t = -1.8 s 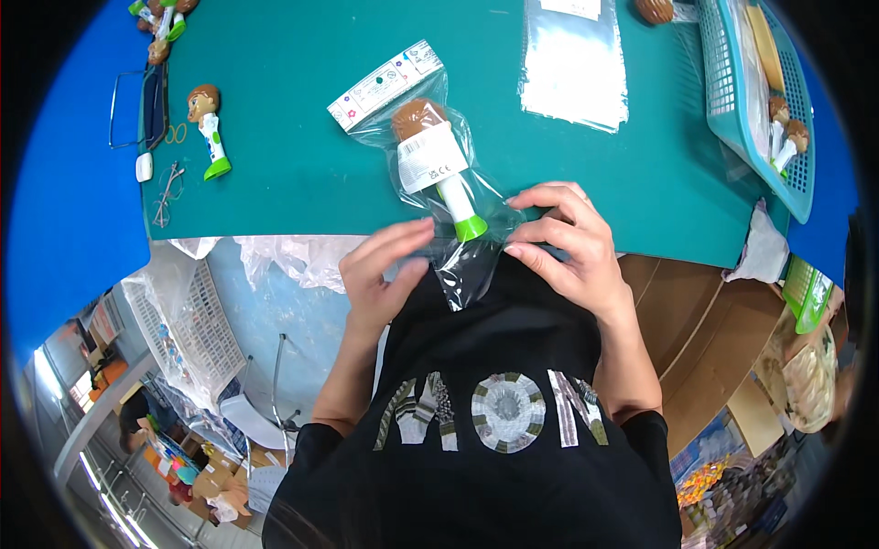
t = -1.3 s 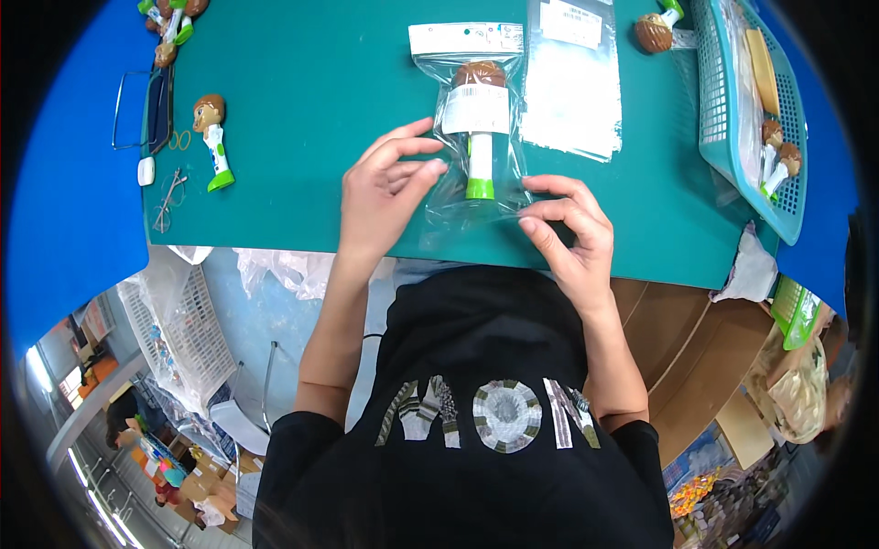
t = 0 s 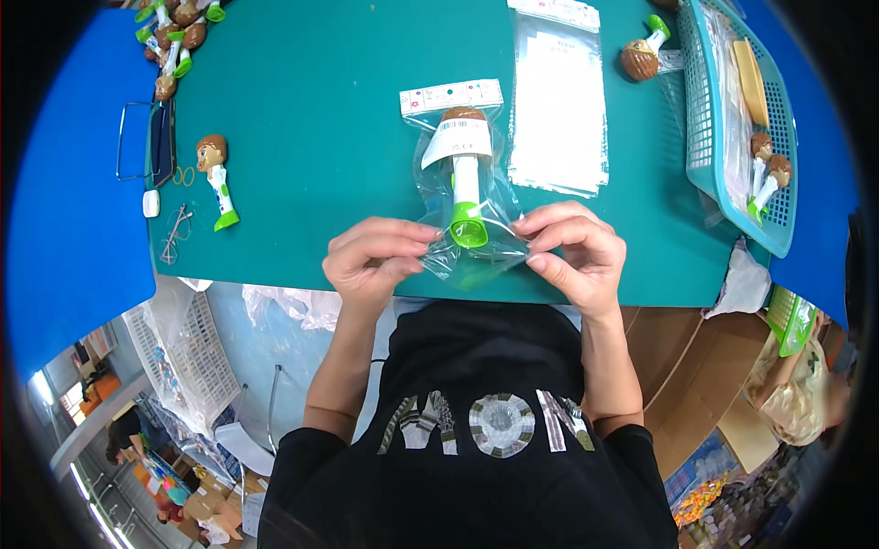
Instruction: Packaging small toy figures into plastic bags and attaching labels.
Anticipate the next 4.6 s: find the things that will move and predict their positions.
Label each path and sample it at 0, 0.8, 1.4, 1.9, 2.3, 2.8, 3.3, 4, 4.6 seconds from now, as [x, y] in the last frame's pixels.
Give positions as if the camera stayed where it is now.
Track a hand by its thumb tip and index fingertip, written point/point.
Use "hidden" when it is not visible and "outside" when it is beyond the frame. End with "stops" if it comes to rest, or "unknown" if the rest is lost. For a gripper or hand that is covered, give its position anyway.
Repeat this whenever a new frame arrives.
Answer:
toy figure packed in clear labeled bag: [463, 167] [460, 197] [466, 200] [467, 200] [693, 384] hidden hidden hidden hidden
clear plastic bag with header and label: hidden hidden hidden hidden hidden hidden hidden [559, 87] [521, 84]
left hand: [424, 266]/[414, 250] [425, 275]/[421, 288] [440, 266]/[426, 279] [442, 314]/[435, 277] [387, 234]/[386, 221] [549, 158]/[545, 126] [544, 144]/[542, 125] [515, 106]/[505, 98] [490, 172]/[513, 153]
right hand: [526, 264]/[536, 250] [514, 271]/[517, 278] [505, 269]/[517, 269] [503, 300]/[511, 265] [759, 367]/[758, 344] [707, 348]/[705, 347] [608, 182]/[613, 162] [567, 145]/[568, 133] [540, 142]/[544, 131]

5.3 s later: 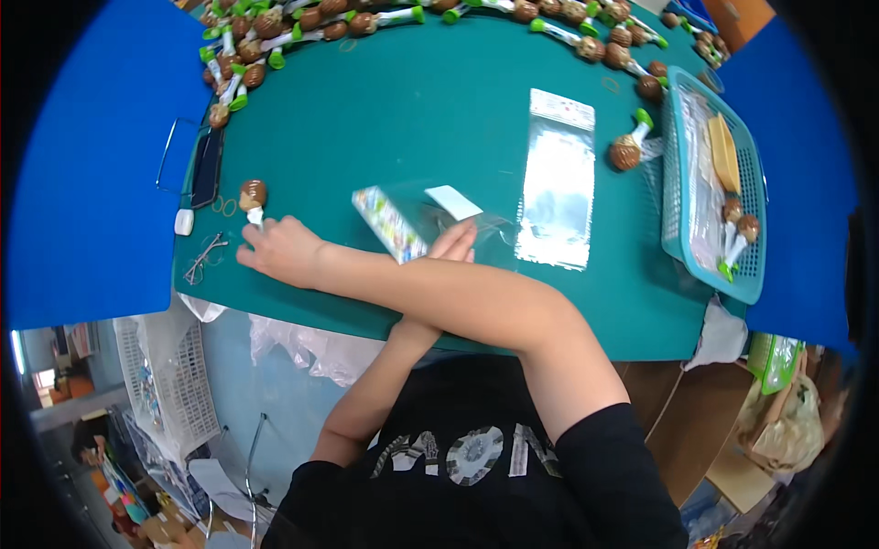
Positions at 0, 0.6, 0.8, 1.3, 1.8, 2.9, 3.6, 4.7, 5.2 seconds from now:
clear plastic bag with header and label: [442, 220] [479, 219] [489, 164] [550, 165] [576, 209] [542, 206] [541, 203] [492, 210] [486, 216]
brown-haired toy figure with green base: [254, 213] [259, 154] [456, 51] [612, 242] [600, 218] [568, 292] [544, 266] [493, 203] [488, 203]
left hand: [474, 255]/[476, 228] [468, 262]/[488, 231] [467, 210]/[484, 177] [525, 215]/[539, 187] [512, 265]/[538, 235] [510, 293]/[519, 269] [519, 286]/[539, 255] [478, 306]/[487, 281] [456, 323]/[442, 283]
right hand: [267, 264]/[263, 259] [253, 196]/[262, 178] [453, 68]/[453, 62] [645, 295]/[635, 273] [621, 259]/[611, 247] [604, 335]/[592, 323] [551, 324]/[541, 310] [500, 262]/[505, 234] [490, 322]/[491, 312]

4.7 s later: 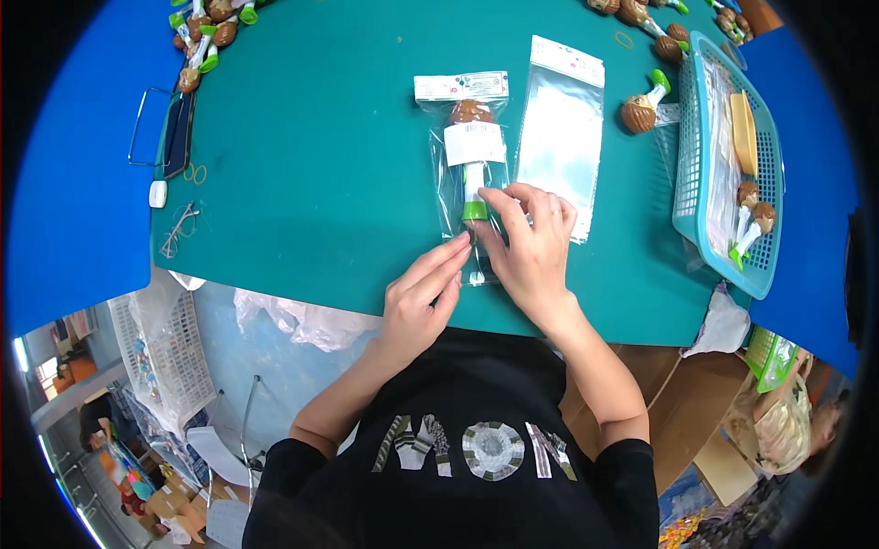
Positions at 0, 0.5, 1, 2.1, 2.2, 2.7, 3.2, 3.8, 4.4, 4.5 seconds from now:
left hand: [456, 275]/[466, 247] [432, 294]/[416, 249] [436, 287]/[421, 236] [440, 266]/[420, 221] [431, 254]/[405, 213] [415, 260]/[395, 226] [402, 260]/[394, 235] [383, 243]/[384, 231] [396, 243]/[397, 229] [398, 245]/[404, 234]
right hand: [482, 226]/[487, 194] [469, 297]/[468, 286] [451, 285]/[453, 274] [445, 290]/[450, 283] [450, 293]/[458, 287] [648, 354]/[653, 357] [553, 263]/[559, 259] [586, 319]/[588, 315] [573, 283]/[571, 277] [560, 265]/[553, 256]

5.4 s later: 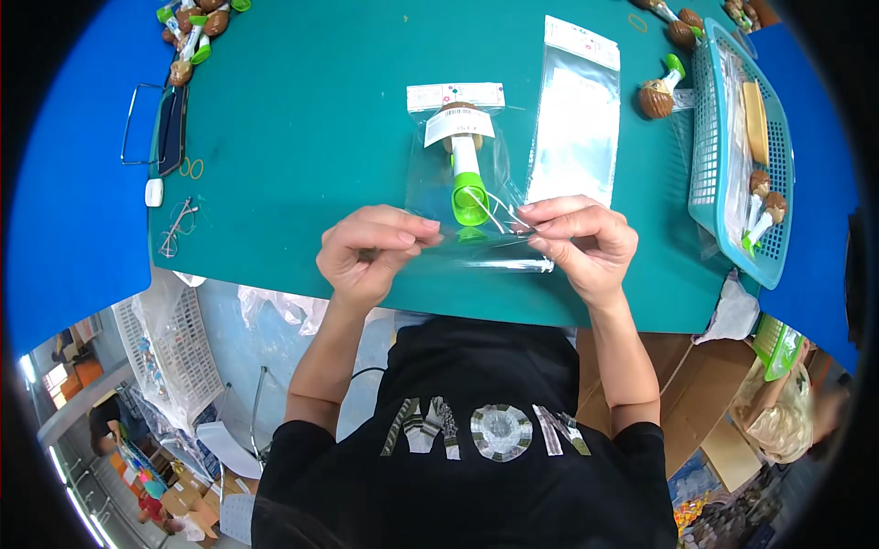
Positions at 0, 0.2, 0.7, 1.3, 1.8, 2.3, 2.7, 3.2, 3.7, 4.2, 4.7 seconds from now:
clear plastic bag with header and label: [464, 172] [463, 173] [466, 188] [477, 227] [477, 226] [476, 227] [474, 234] [471, 236] [470, 240] [477, 227] hidden
brown-haired toy figure with green base: [464, 158] [463, 159] [467, 183] [480, 222] [482, 225] [481, 233] [478, 247] [477, 250] [475, 255] [483, 246] hidden
left hand: [417, 246]/[405, 239] [414, 251]/[402, 238] [427, 290]/[413, 272] [436, 327]/[445, 320] [435, 317]/[433, 313] [442, 304]/[437, 304] [432, 306]/[428, 304] [437, 305]/[429, 310] [451, 341]/[450, 319] [420, 323]/[420, 298] [479, 271]/[481, 253]
right hand: [529, 245]/[540, 236] [527, 248]/[537, 236] [523, 279]/[536, 269] [515, 328]/[519, 324] [526, 320]/[531, 315] [528, 313]/[531, 309] [526, 307]/[529, 315] [519, 300]/[527, 309] [505, 332]/[511, 304] [515, 319]/[520, 309] [712, 438]/[714, 433]

